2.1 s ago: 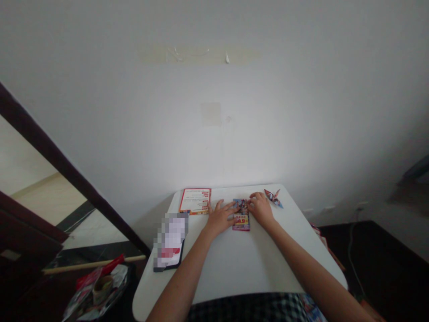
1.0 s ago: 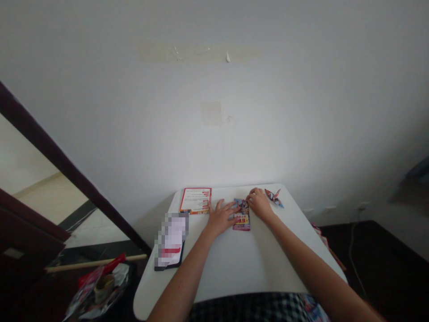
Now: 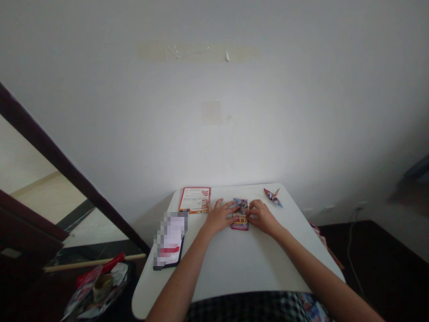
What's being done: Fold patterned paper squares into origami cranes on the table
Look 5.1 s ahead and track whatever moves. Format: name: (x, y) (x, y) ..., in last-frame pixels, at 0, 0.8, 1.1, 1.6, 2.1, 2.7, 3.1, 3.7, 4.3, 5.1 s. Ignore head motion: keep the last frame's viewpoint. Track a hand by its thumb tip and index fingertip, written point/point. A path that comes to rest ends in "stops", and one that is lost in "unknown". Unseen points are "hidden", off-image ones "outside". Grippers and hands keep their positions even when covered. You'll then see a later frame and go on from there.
right hand: (248, 218)/(246, 218) (249, 229)/(247, 228) (250, 228)/(248, 227) (250, 222)/(248, 222) (246, 211)/(245, 210) (243, 198)/(243, 199) (243, 194)/(242, 195) (243, 196)/(242, 197) (245, 206)/(244, 205) (251, 224)/(248, 223)

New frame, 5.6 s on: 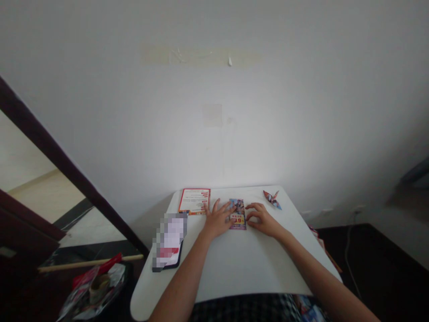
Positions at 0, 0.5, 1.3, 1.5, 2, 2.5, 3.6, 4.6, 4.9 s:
right hand: (249, 223)/(246, 222) (245, 209)/(241, 205) (246, 212)/(245, 208) (246, 214)/(245, 209) (246, 216)/(242, 214) (244, 220)/(241, 209) (248, 215)/(246, 214) (244, 211)/(246, 212) (245, 211)/(246, 211)

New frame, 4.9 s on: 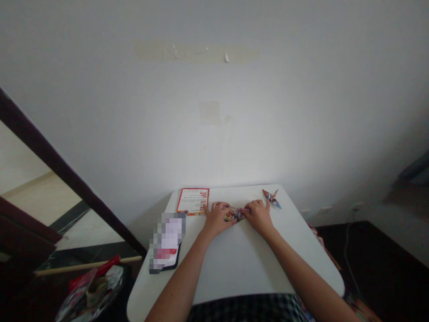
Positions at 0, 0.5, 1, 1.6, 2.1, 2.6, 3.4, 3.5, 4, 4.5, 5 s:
right hand: (244, 210)/(246, 211) (244, 209)/(245, 209) (244, 207)/(245, 208) (244, 205)/(245, 206) (247, 205)/(247, 200) (246, 213)/(245, 212) (251, 205)/(251, 205) (251, 204)/(251, 205) (253, 203)/(253, 203) (251, 204)/(252, 204) (247, 208)/(248, 205)

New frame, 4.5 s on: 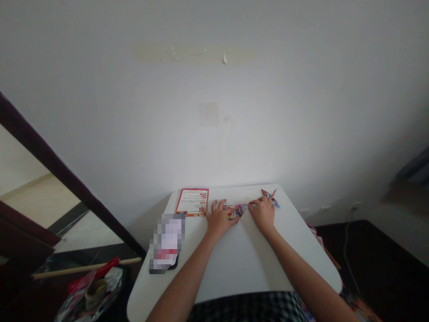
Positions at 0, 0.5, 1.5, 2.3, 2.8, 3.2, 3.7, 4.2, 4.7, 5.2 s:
right hand: (251, 204)/(251, 204) (246, 208)/(247, 205) (242, 216)/(246, 205) (245, 212)/(245, 208) (243, 217)/(241, 217) (243, 211)/(242, 212) (246, 203)/(245, 203) (246, 201)/(245, 202) (244, 207)/(243, 204) (242, 215)/(241, 206)

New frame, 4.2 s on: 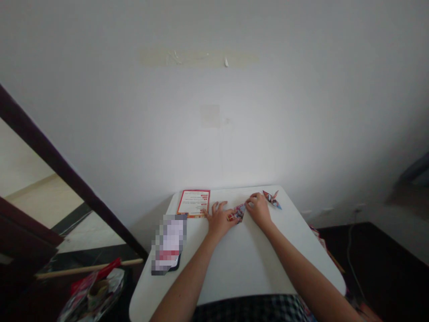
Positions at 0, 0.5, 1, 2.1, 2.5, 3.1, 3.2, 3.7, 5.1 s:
left hand: (239, 220)/(236, 213) (239, 221)/(236, 213) (239, 220)/(235, 213) (237, 222)/(238, 211) (238, 224)/(237, 213) (239, 224)/(238, 215) (238, 221)/(238, 215) (233, 211)/(235, 211) (236, 221)/(238, 214)
right hand: (248, 203)/(247, 203) (246, 208)/(245, 205) (243, 217)/(243, 207) (247, 217)/(241, 210) (245, 215)/(240, 210) (244, 219)/(239, 210) (243, 220)/(239, 211) (244, 214)/(241, 212) (247, 216)/(239, 210)

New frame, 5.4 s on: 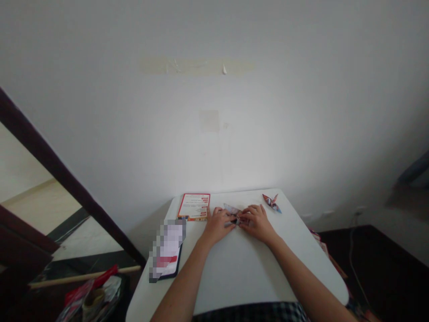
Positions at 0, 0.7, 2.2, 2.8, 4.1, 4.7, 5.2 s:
right hand: (241, 225)/(239, 218) (243, 222)/(240, 221) (243, 214)/(243, 214) (244, 214)/(246, 214) (244, 212)/(247, 211) stops

